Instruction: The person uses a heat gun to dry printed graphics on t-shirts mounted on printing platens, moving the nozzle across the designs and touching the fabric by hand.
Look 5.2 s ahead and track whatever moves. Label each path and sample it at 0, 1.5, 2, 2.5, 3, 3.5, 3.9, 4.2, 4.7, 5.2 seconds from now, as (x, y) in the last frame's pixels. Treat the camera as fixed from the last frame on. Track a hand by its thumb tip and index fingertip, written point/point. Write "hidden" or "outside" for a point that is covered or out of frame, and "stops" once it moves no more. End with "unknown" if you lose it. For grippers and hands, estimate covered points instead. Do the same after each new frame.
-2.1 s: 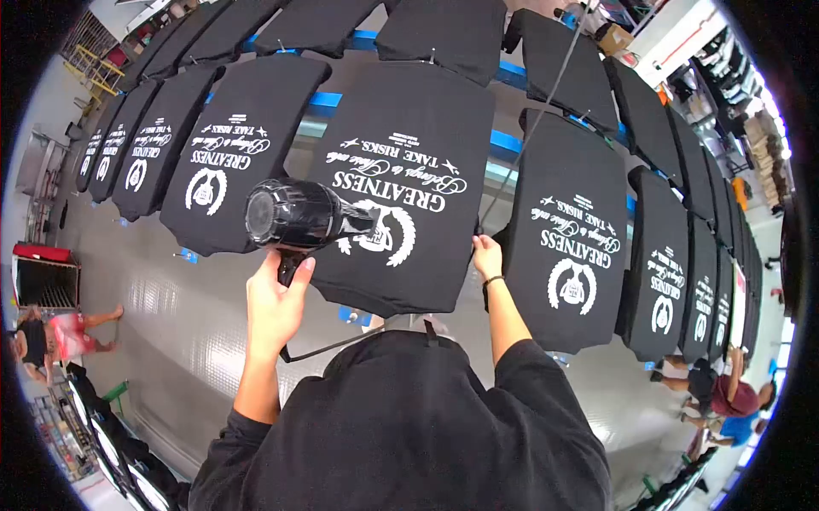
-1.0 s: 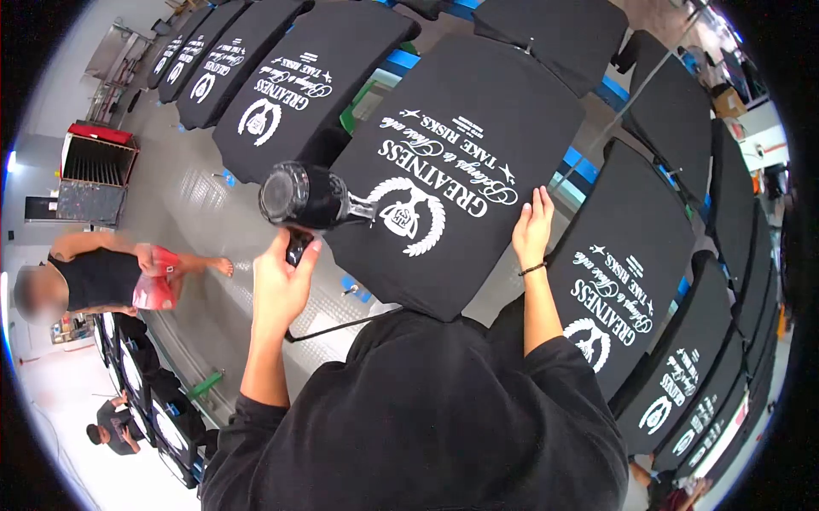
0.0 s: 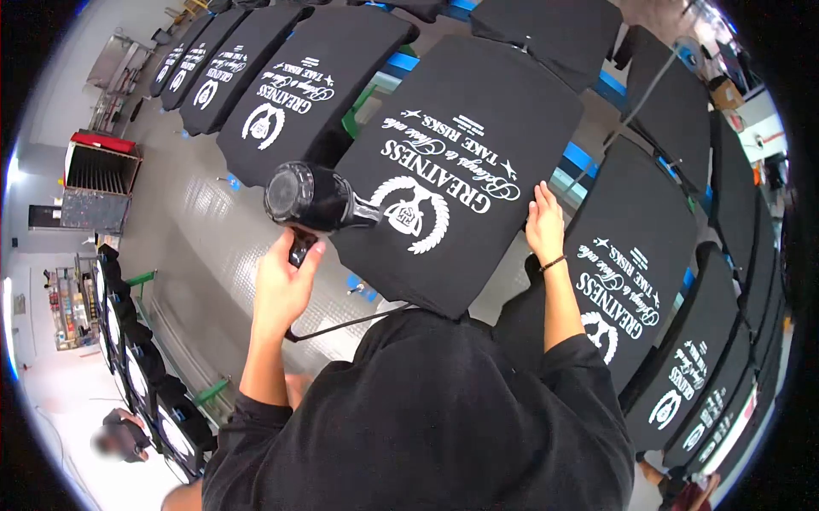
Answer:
black hair dryer (heat gun): (316, 201) (358, 144) (398, 170) (398, 174) (322, 198) (351, 146) (395, 195) (405, 171) (362, 132) (329, 109)
left hand: (322, 245)/(311, 239) (354, 187)/(342, 178) (388, 218)/(375, 208) (388, 223)/(375, 211) (328, 238)/(316, 231) (353, 189)/(339, 180) (379, 240)/(369, 226) (398, 223)/(383, 207) (369, 174)/(353, 181) (336, 146)/(326, 154)
right hand: (533, 203)/(537, 186) (531, 206)/(536, 187) (531, 205)/(536, 187) (485, 222)/(491, 200) (430, 257)/(439, 222) (436, 256)/(444, 224) (492, 242)/(501, 219) (496, 237)/(506, 215) (554, 497)/(554, 441) outside/(512, 440)

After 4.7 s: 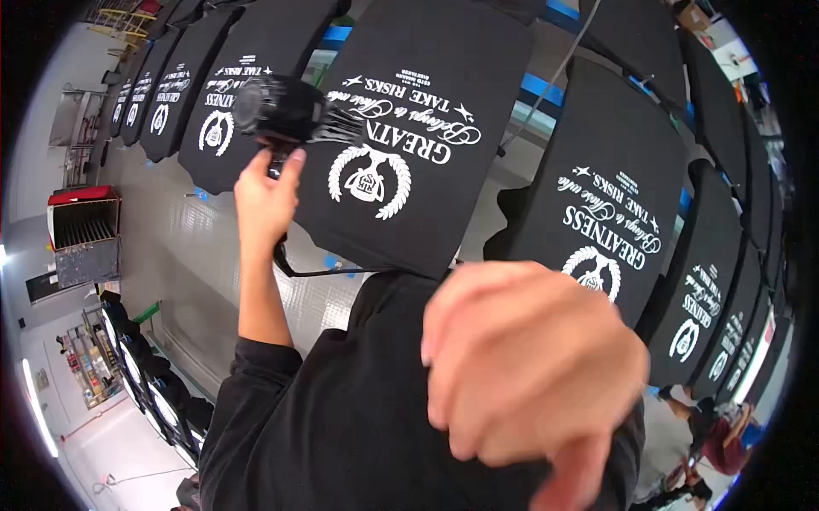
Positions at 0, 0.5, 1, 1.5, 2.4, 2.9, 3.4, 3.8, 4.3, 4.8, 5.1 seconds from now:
black hair dryer (heat gun): (287, 112) (254, 100) (347, 104) (378, 108) (354, 111) (546, 154) (495, 157) (387, 105) (309, 34) (396, 67) (492, 98)
left hand: (302, 151)/(292, 162) (269, 133)/(263, 144) (346, 154)/(335, 151) (371, 159)/(360, 146) (356, 176)/(345, 156) (390, 161)/(391, 144) (313, 116)/(304, 109) (306, 115)/(304, 110) (288, 110)/(289, 110) (294, 94)/(292, 90) (300, 98)/(298, 94)
right hand: (505, 508)/(515, 426) outside/(428, 437) (495, 151)/(495, 136) (484, 184)/(495, 160) (446, 188)/(450, 155) (531, 192)/(513, 192) (484, 191)/(486, 198) (374, 130)/(387, 144) (294, 58)/(314, 68) (385, 88)/(402, 108) (488, 118)/(486, 139)

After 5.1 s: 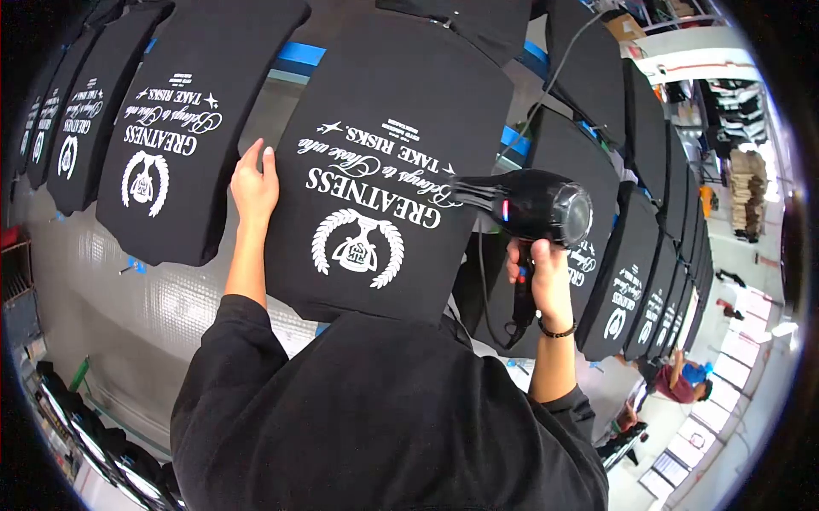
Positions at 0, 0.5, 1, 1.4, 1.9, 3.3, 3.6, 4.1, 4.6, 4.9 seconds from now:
black hair dryer (heat gun): (534, 206) (547, 218) (500, 180) (409, 131) (357, 68) (522, 162) (474, 119) (490, 102) (406, 84) (425, 109)
left hand: (268, 149)/(259, 140) (268, 155)/(259, 147) (265, 156)/(257, 149) (259, 158)/(253, 152) (247, 159)/(240, 151) (264, 149)/(255, 141) (259, 150)/(251, 143) (251, 153)/(244, 147) (255, 151)/(248, 145) (247, 160)/(240, 153)
right hand: (540, 234)/(516, 237) (544, 246)/(527, 249) (493, 215)/(485, 216) (400, 161)/(404, 178) (336, 105)/(358, 102) (528, 185)/(511, 189) (477, 143)/(466, 154) (484, 120)/(480, 131) (397, 112)/(392, 130) (417, 143)/(428, 173)

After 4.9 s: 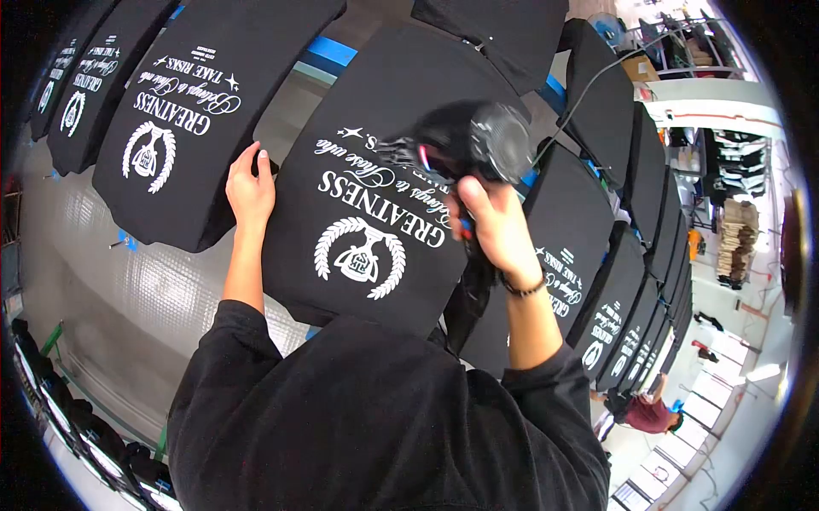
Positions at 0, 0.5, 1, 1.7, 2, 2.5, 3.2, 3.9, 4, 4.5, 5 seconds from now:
black hair dryer (heat gun): (466, 143) (553, 247) (478, 211) (549, 339) (569, 346) (578, 336) (602, 346) (596, 339) (600, 338) (597, 353) (578, 357)
left hand: (263, 152)/(257, 144) (273, 155)/(266, 147) (244, 198)/(239, 190) (519, 389)/(537, 353) (554, 377)/(541, 366) (562, 365)/(552, 351) (589, 370)/(581, 356) (584, 366)/(571, 356) (588, 364)/(576, 355) (586, 377)/(578, 365) (570, 384)/(558, 374)
right hand: (454, 177)/(457, 204) (543, 269)/(528, 279) (462, 245)/(458, 251) (526, 400)/(575, 321) (552, 365)/(562, 354) (549, 349)/(560, 343) (558, 347)/(565, 338) (556, 348)/(566, 336) (557, 347)/(567, 335) (564, 347)/(573, 335) (564, 344)/(571, 331)

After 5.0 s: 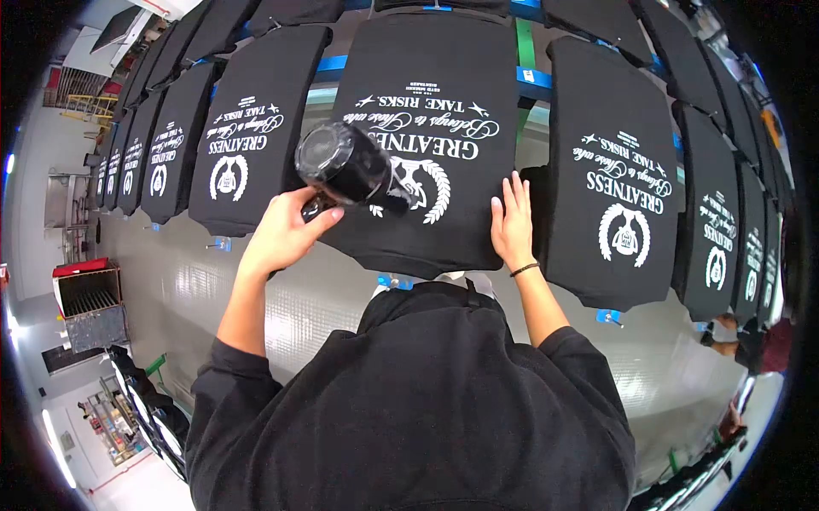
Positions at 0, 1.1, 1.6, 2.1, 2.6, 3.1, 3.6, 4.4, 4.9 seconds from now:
black hair dryer (heat gun): (347, 167) (382, 95) (297, 108) (411, 90) (292, 90) (437, 74) (288, 75) (383, 40) (326, 48)
left hand: (336, 212)/(325, 203) (376, 143)/(361, 131) (300, 148)/(293, 144) (409, 137)/(398, 135) (308, 123)/(300, 131) (426, 116)/(414, 115) (304, 108)/(296, 118) (388, 75)/(367, 70) (341, 83)/(326, 83)
right hand: (495, 201)/(506, 180) (497, 202)/(513, 182) (410, 209)/(405, 207) (576, 360)/(534, 351) (647, 283)/(620, 291) (647, 257)/(632, 269) (499, 112)/(495, 108) (500, 138)/(517, 126) (505, 142)/(513, 128)

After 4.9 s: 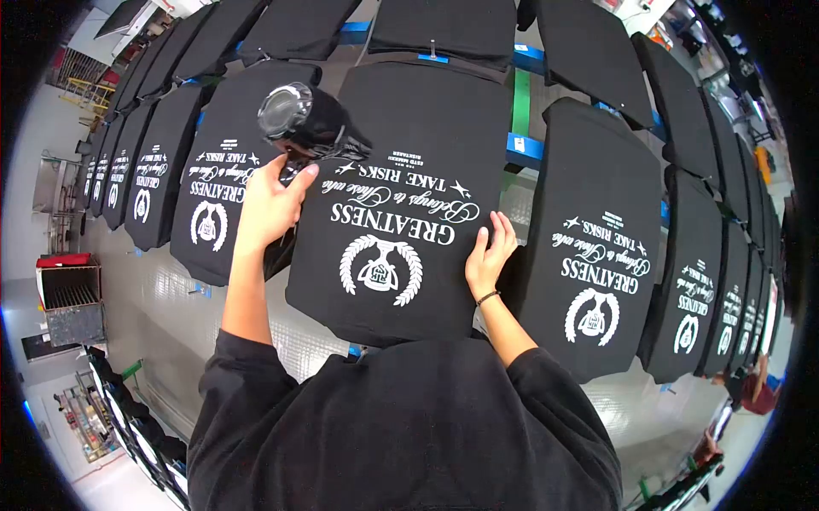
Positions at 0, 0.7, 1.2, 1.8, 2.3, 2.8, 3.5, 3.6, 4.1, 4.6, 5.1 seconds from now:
black hair dryer (heat gun): (307, 123) (310, 139) (392, 121) (290, 127) (343, 130) (360, 133) (275, 176) (304, 157) (359, 178) hidden hidden
left hand: (318, 168)/(305, 161) (319, 185)/(305, 178) (387, 168)/(369, 153) (299, 170)/(272, 159) (345, 179)/(327, 162) (361, 184)/(339, 165) (274, 229)/(257, 203) (301, 215)/(281, 181) (333, 244)/(329, 216) unknown

